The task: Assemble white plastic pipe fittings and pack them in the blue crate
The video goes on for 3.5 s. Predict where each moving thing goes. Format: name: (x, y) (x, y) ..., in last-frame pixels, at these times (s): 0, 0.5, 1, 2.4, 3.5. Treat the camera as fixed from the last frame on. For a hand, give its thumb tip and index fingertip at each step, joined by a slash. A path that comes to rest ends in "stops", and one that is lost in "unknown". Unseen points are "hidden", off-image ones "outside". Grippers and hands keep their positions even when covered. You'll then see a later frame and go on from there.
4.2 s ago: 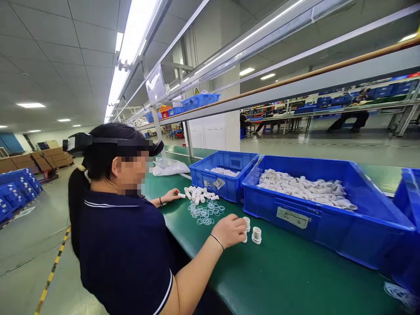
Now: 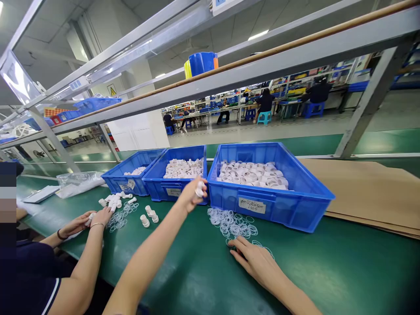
white plastic pipe fitting: (200, 186) (216, 240) (226, 265) (223, 241) (222, 240)
white plastic pipe fitting: (199, 192) (213, 251) (219, 273) (209, 267) (208, 266)
translucent sealing ring: (235, 250) (233, 246) hidden (235, 246) (228, 243)
left hand: (200, 173)/(206, 182) (214, 222)/(225, 236) (225, 236)/(238, 256) (226, 243)/(226, 237) (225, 240)/(223, 237)
right hand: (237, 248)/(230, 247) (234, 242)/(234, 247) (224, 249)/(226, 258) (235, 237)/(233, 230) (229, 241)/(233, 251)

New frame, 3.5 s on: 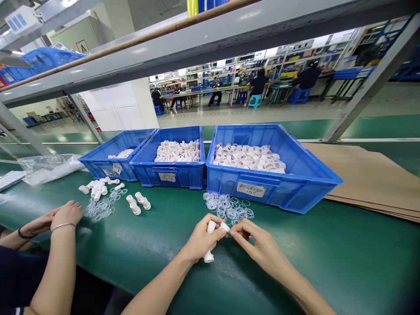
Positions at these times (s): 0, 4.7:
white plastic pipe fitting: (223, 228) (221, 248)
white plastic pipe fitting: (208, 256) (209, 290)
left hand: (227, 229)/(223, 225) (227, 256)/(219, 231)

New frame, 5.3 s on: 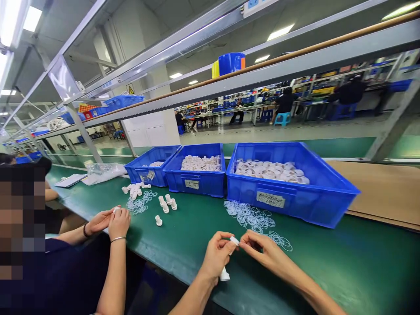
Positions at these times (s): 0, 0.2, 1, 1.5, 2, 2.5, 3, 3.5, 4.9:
white plastic pipe fitting: (232, 243) (235, 246) (246, 259) (202, 236) (180, 216) stops
white plastic pipe fitting: (224, 275) (224, 275) (219, 287) (197, 255) (182, 234) (173, 220) stops
translucent sealing ring: (236, 242) (237, 242) (248, 256) hidden hidden hidden hidden hidden hidden
translucent sealing ring: hidden hidden hidden hidden hidden hidden hidden (268, 239) (257, 228)
left hand: (236, 241)/(233, 238) (235, 241)/(232, 242) (236, 254)/(243, 261) (183, 214)/(187, 213) (172, 222)/(172, 220) (231, 226)/(231, 224) (245, 219)/(248, 227) (254, 223)/(253, 226) (251, 225)/(251, 229)
right hand: (240, 241)/(245, 251) (239, 243)/(242, 247) (240, 243)/(242, 251) (245, 235)/(245, 240) (246, 234)/(246, 240) (239, 248)/(234, 249) (247, 234)/(247, 236) (275, 232)/(278, 237) (258, 228)/(252, 229)

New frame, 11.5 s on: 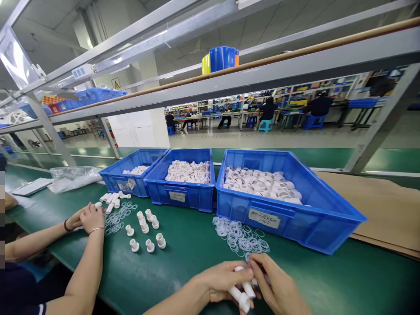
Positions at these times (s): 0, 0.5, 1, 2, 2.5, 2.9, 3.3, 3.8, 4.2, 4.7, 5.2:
white plastic pipe fitting: (240, 272) (234, 268) (236, 262) (236, 260) (236, 258) (238, 262) (234, 255) (241, 260) (240, 258) (130, 237) (117, 248)
bunch of white pipe fittings: (241, 298) (230, 281) (231, 281) (231, 284) (231, 281) (231, 287) (226, 276) (229, 281) (223, 277) (122, 260) (176, 265)
wide-flanged white pipe fitting: (249, 288) (267, 270) (258, 281) (260, 281) (261, 275) (260, 278) (259, 280) (261, 284) (264, 282) (264, 280) (264, 279)
translucent sealing ring: hidden (249, 258) (241, 261) (244, 264) (246, 265) (245, 261) (238, 255) (244, 258) (242, 255) hidden hidden
left hand: (253, 273)/(256, 278) (237, 260)/(243, 261) (239, 257)/(242, 261) (241, 266)/(240, 259) (240, 262)/(240, 253) (242, 265)/(245, 255) (237, 254)/(237, 250) (238, 257)/(238, 260) (234, 254)/(234, 262) (131, 238)/(133, 236) (127, 236)/(126, 229)
right hand: (254, 263)/(251, 261) (255, 255)/(258, 254) (244, 263)/(245, 269) (245, 264)/(245, 267) (247, 258)/(249, 264) (246, 259)/(247, 269) (244, 262)/(244, 271) (245, 260)/(241, 256) (249, 258)/(244, 255) unknown

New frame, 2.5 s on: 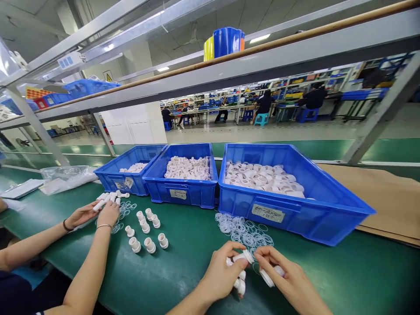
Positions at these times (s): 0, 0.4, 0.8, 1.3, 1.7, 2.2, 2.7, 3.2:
white plastic pipe fitting: (244, 257) (246, 262) (241, 254) (249, 259) (248, 257) (131, 242) (117, 254) (122, 248)
bunch of white pipe fittings: (239, 282) (240, 288) (234, 277) (237, 282) (231, 278) (123, 266) (182, 269) (235, 271)
wide-flanged white pipe fitting: (271, 275) (270, 278) (269, 280) (271, 283) (274, 282) (273, 279) (273, 277) (260, 302)
translucent sealing ring: (255, 264) (253, 260) (245, 254) (251, 257) (250, 254) hidden hidden hidden
left hand: (249, 262)/(247, 251) (251, 264)/(253, 254) (245, 254)/(244, 249) (247, 257)/(245, 259) (242, 254)/(242, 261) (132, 243)/(135, 239) (128, 240)/(126, 231) (234, 244)/(238, 247)
right hand: (256, 257)/(257, 263) (254, 258)/(255, 267) (252, 261)/(252, 270) (253, 259)/(248, 254) (258, 257)/(251, 253) unknown

